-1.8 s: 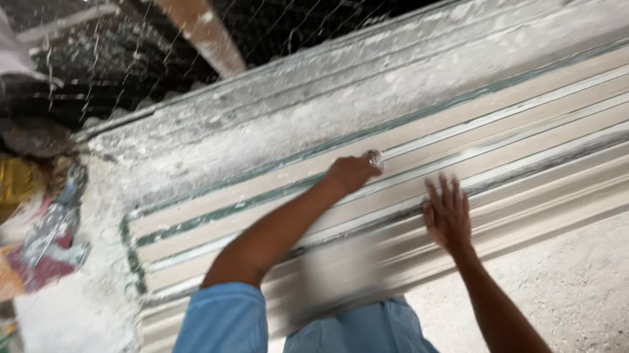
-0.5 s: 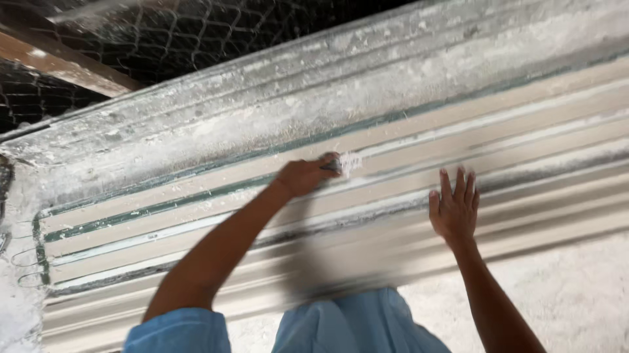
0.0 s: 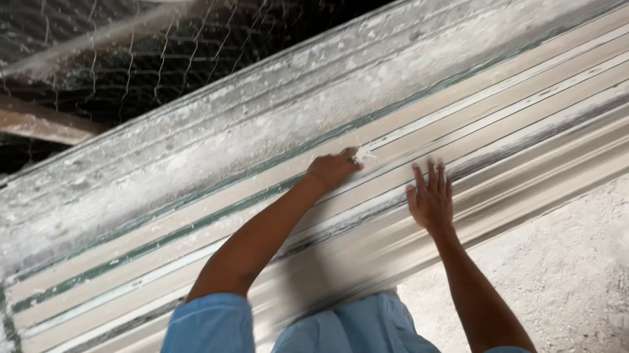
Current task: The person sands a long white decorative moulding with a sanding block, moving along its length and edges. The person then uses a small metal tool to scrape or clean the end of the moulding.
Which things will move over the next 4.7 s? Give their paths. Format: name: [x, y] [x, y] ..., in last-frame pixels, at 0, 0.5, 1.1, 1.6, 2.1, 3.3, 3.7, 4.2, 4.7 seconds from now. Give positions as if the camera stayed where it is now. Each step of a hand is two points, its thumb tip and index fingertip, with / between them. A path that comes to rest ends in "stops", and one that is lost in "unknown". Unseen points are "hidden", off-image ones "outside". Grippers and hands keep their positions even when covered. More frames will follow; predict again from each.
small metal scraper with purple handle: [352, 159] [371, 138] [373, 136] [381, 138] [434, 112] [427, 129] [475, 106] [497, 95] [522, 83]
left hand: [352, 170]/[361, 161] [371, 148]/[381, 149] [374, 148]/[388, 131] [368, 152]/[390, 146] [420, 124]/[440, 123] [419, 147]/[439, 136] [462, 119]/[483, 113] [484, 108]/[506, 105] [510, 93]/[528, 93]
right hand: [410, 185]/[417, 163] [422, 169]/[428, 148] [527, 125]/[532, 105] [520, 125]/[524, 105] [546, 113]/[552, 94] [544, 101]/[545, 78] [541, 102]/[544, 78] [549, 100]/[548, 75] [543, 102]/[545, 77]

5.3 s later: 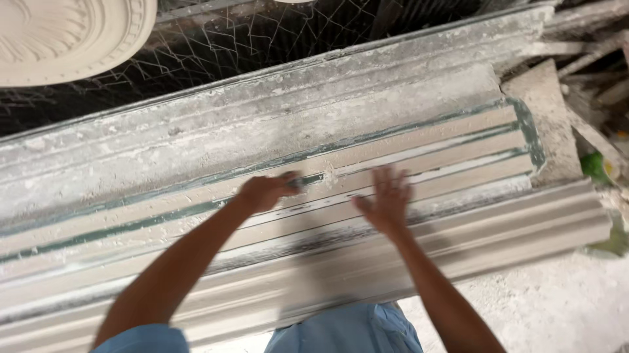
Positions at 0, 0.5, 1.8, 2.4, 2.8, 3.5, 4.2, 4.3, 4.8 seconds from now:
small metal scraper with purple handle: [292, 184] [305, 189] [313, 193] [352, 175] [345, 182] [379, 170] [453, 147] [454, 152] [464, 147]
left hand: [274, 195]/[299, 194] [295, 201]/[315, 199] [300, 202]/[330, 201] [342, 185]/[363, 182] [335, 192]/[361, 185] [364, 179]/[391, 176] [432, 159]/[455, 157] [435, 161]/[455, 160] [449, 156]/[466, 158]
right hand: [356, 198]/[378, 167] [378, 199]/[399, 163] [374, 206]/[394, 171] [478, 175]/[486, 153] [491, 175]/[496, 154] stops

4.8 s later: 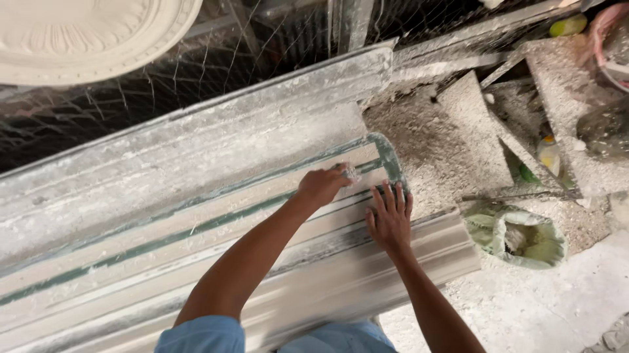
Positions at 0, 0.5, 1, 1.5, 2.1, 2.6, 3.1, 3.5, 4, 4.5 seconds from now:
small metal scraper with purple handle: [346, 175] [382, 170] [348, 173] outside outside outside outside outside outside outside
left hand: [332, 184]/[350, 184] [372, 175]/[386, 175] [343, 193]/[354, 180] outside outside outside outside outside outside outside
right hand: [370, 207]/[375, 185] [363, 210]/[377, 190] [363, 197]/[374, 172] [276, 274]/[275, 248] outside outside outside outside outside outside

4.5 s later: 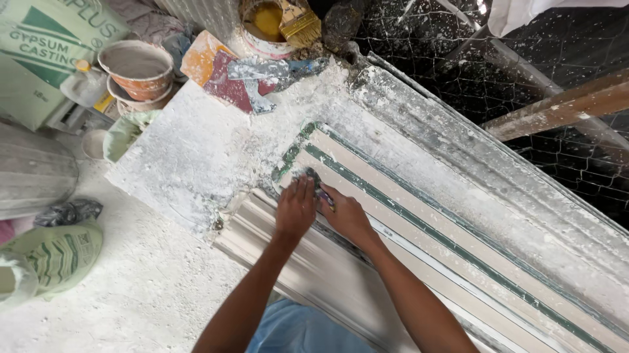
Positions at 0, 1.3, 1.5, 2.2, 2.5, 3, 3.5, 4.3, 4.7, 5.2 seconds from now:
small metal scraper with purple handle: [319, 189] [381, 240] [365, 245] [306, 198] [337, 210] [346, 218] [364, 230] [348, 229] [408, 266] [377, 247]
left hand: [319, 200]/[310, 182] [310, 236]/[305, 209] [322, 246]/[316, 215] [282, 199]/[308, 209] [322, 218]/[334, 226] [329, 219]/[337, 233] [344, 228]/[357, 244] [333, 229]/[344, 241] [391, 260]/[403, 278] [361, 247]/[373, 261]
right hand: [329, 210]/[329, 193] [366, 249]/[375, 234] [360, 264]/[366, 248] [365, 313]/[372, 295] [400, 309]/[426, 302] [398, 307]/[422, 298] [395, 305]/[419, 297] stops

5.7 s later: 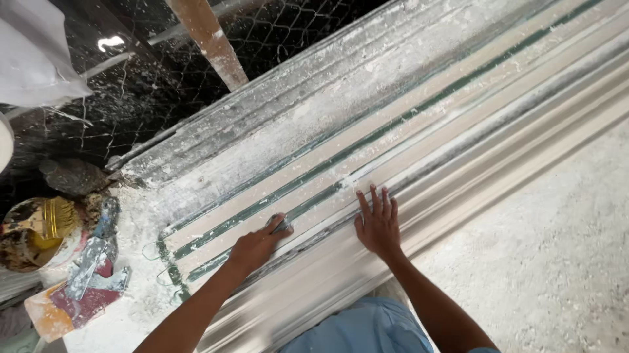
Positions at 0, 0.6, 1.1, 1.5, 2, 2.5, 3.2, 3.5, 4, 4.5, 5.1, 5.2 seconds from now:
small metal scraper with purple handle: [279, 226] [329, 194] [363, 182] [406, 146] [420, 144] [389, 158] [431, 140] [448, 131] [509, 103] [509, 94] [505, 93] [509, 97]
left hand: [274, 242]/[293, 233] [321, 211]/[342, 200] [359, 195]/[375, 186] [407, 156]/[417, 152] [425, 156]/[433, 153] [398, 170]/[403, 158] [428, 153]/[443, 148] [442, 142]/[453, 141] [503, 114]/[518, 109] [507, 105]/[519, 102] [493, 107]/[509, 106] [495, 106]/[516, 104]
right hand: [356, 217]/[359, 194] [473, 153]/[479, 133] [478, 146]/[479, 126] [480, 146]/[485, 125] [478, 149]/[489, 125] [476, 148]/[491, 123] [499, 138]/[509, 117] [503, 139]/[511, 118] [523, 131]/[529, 112] [594, 86]/[600, 69] [584, 98]/[594, 77] [586, 98]/[594, 77]

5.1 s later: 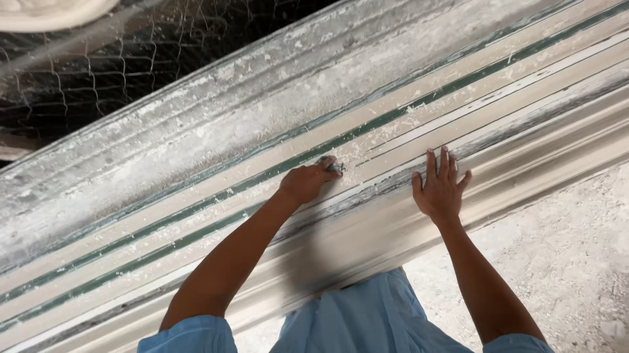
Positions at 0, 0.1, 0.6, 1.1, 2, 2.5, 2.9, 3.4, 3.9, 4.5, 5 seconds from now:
small metal scraper with purple handle: [331, 168] [333, 174] [383, 148] [398, 151] [386, 158] [414, 150] [495, 112] [489, 107] [473, 115] [506, 113] [479, 125]
left hand: [314, 184]/[336, 181] [314, 184]/[341, 181] [374, 166]/[389, 158] [385, 165]/[406, 163] [378, 171]/[400, 163] [404, 162]/[429, 156] [490, 124]/[500, 123] [472, 121]/[498, 118] [457, 128]/[483, 125] [498, 126]/[514, 122] [473, 143]/[491, 135]
right hand: [417, 179]/[433, 155] [418, 180]/[431, 156] [420, 180]/[433, 156] [432, 171]/[445, 148] [550, 119]/[560, 98] [547, 127]/[559, 104] [551, 126]/[562, 104] [549, 126]/[562, 103] [546, 126]/[563, 103] outside outside

